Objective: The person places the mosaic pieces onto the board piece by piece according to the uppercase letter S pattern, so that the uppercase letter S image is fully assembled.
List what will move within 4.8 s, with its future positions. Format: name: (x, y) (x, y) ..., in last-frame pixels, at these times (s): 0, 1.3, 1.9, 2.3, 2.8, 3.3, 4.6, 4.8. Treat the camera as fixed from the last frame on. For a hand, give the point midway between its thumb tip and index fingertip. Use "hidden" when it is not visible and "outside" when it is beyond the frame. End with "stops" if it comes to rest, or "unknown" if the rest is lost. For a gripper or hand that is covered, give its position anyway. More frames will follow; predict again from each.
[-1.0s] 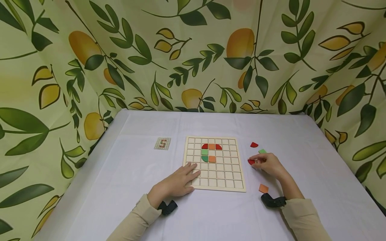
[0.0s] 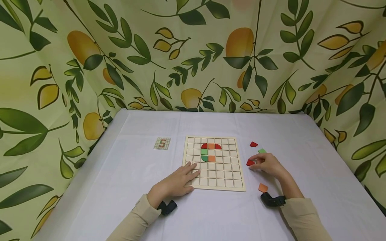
red quarter-circle mosaic piece: (250, 163) (249, 163) (249, 162) (245, 161) (238, 159) (232, 159) (221, 159) (220, 159)
right hand: (253, 166) (252, 166) (252, 165) (248, 163) (240, 161) (235, 160) (222, 161) (221, 160)

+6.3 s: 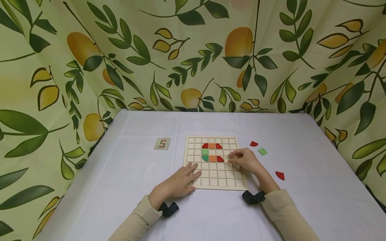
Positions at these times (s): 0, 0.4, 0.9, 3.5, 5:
light green square mosaic piece: (262, 151) (262, 151) hidden (260, 151) (242, 157)
right hand: (231, 160) (239, 160) (248, 156) (266, 154) (246, 159)

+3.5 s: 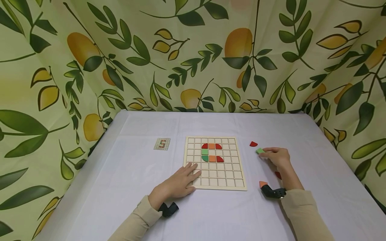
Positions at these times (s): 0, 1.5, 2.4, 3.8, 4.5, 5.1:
light green square mosaic piece: (260, 151) (241, 157) (230, 162) (222, 166) stops
right hand: (266, 154) (245, 159) (234, 164) (225, 168) stops

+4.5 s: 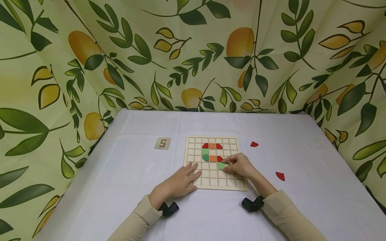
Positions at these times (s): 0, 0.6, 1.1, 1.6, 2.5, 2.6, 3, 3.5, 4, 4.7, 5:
right hand: (225, 168) (225, 167) (225, 167) (230, 166) (245, 155) (247, 154) (252, 147) (256, 145) stops

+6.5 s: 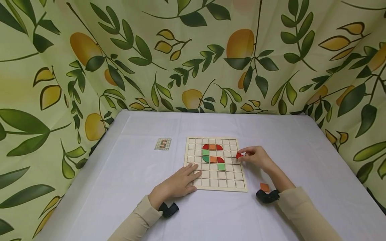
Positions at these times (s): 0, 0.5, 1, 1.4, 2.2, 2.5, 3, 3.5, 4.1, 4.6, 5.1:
red quarter-circle mosaic piece: (239, 155) (235, 161) (231, 165) (227, 170) (223, 174) stops
right hand: (241, 157) (235, 163) (232, 167) (227, 172) (223, 176) (223, 177) (222, 177) (223, 177) (230, 176) (244, 176) (254, 178)

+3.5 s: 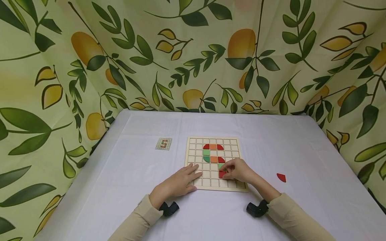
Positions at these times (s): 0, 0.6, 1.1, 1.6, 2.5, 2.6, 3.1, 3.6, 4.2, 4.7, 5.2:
orange square mosaic piece: (265, 188) (265, 188) (265, 188) (265, 188) (265, 188) (265, 188) (265, 187) (265, 187) (263, 184) (254, 180) (247, 178)
right hand: (223, 177) (230, 176) (244, 176) (255, 178) (267, 186) (268, 187) (270, 189) (271, 191) (268, 188) (258, 184) (252, 181)

